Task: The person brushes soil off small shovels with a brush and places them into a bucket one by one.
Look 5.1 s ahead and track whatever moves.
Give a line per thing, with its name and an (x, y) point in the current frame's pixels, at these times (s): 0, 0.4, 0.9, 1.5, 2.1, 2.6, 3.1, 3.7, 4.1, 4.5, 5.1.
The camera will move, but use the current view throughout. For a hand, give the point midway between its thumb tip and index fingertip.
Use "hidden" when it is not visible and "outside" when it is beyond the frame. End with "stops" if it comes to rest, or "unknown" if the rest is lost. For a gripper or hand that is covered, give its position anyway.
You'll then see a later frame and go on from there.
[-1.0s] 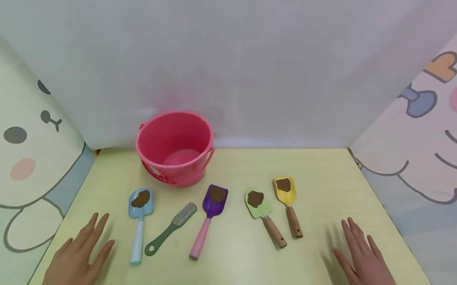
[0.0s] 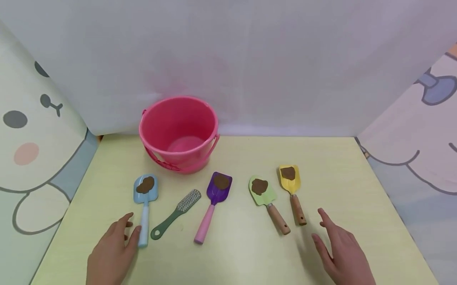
right hand: (319, 227) (306, 230) (284, 227) (245, 219) (205, 223) (177, 227) (164, 222) (165, 223) (163, 225) (161, 226) (160, 233)

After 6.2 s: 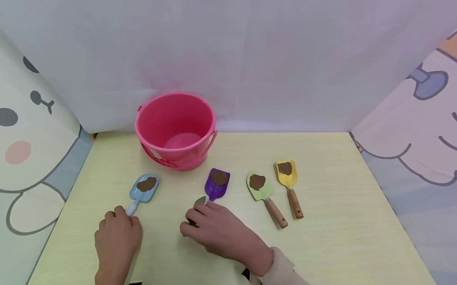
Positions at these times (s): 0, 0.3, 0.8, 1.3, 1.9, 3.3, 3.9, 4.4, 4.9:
light blue shovel: (138, 201) (137, 201) (136, 203) (135, 206) (141, 205) (195, 214) (200, 212) (206, 214) (210, 216)
dark green brush: (196, 214) (206, 212) (223, 203) (224, 202) (222, 200) (234, 230) (237, 227) (237, 223) (239, 220)
left hand: (120, 223) (120, 221) (118, 220) (117, 223) (124, 222) (180, 232) (184, 229) (190, 230) (195, 233)
right hand: (188, 233) (207, 224) (233, 212) (232, 210) (231, 209) (240, 237) stops

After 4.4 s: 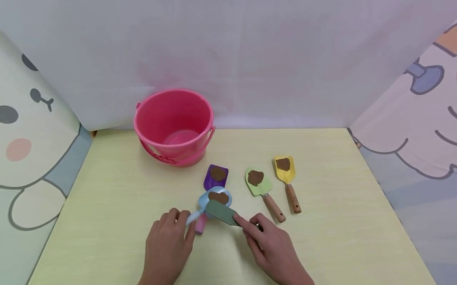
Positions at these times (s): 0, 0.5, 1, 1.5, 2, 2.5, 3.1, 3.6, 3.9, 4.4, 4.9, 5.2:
light blue shovel: (204, 209) (208, 211) (208, 211) (211, 212) stops
dark green brush: (234, 218) (236, 214) (237, 212) (236, 213) (240, 209) (233, 213) (236, 212) (242, 207) (235, 214) (238, 213) stops
left hand: (188, 225) (194, 228) (193, 228) (196, 229) stops

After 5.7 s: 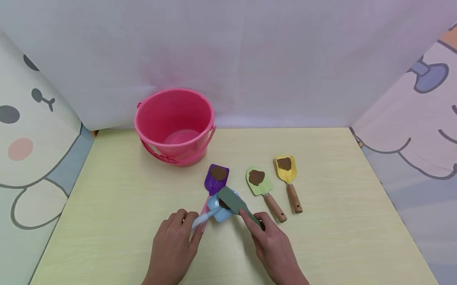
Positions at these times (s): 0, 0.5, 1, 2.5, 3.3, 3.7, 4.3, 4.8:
left hand: (200, 228) (200, 227) (200, 228) (194, 224) (196, 225) (194, 224) stops

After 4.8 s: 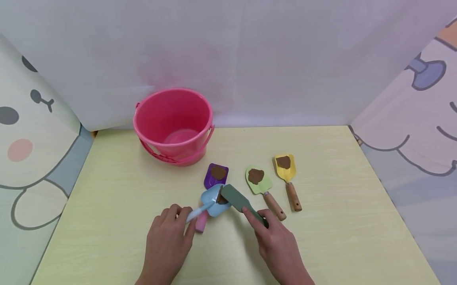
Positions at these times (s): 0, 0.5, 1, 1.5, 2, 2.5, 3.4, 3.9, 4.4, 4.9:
dark green brush: (244, 205) (239, 209) (246, 205) (235, 210) (241, 208) (246, 205) (246, 205) (248, 201) (246, 203) (244, 204)
right hand: (250, 224) (244, 227) (252, 223) (241, 228) (248, 226) (251, 222) (253, 222) (254, 220) (251, 222) (249, 222)

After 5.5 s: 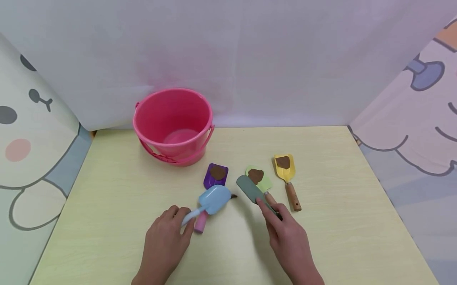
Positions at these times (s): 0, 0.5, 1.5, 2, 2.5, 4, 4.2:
light blue shovel: (204, 207) (211, 208) (213, 203) (214, 200) (217, 202) (212, 202) (212, 202)
dark green brush: (258, 197) (260, 197) (242, 209) (245, 207) (250, 205) (245, 211) (248, 208)
left hand: (190, 222) (200, 222) (200, 216) (203, 215) (205, 217) (197, 214) (196, 214)
right hand: (263, 213) (265, 211) (248, 223) (251, 223) (255, 220) (251, 227) (254, 224)

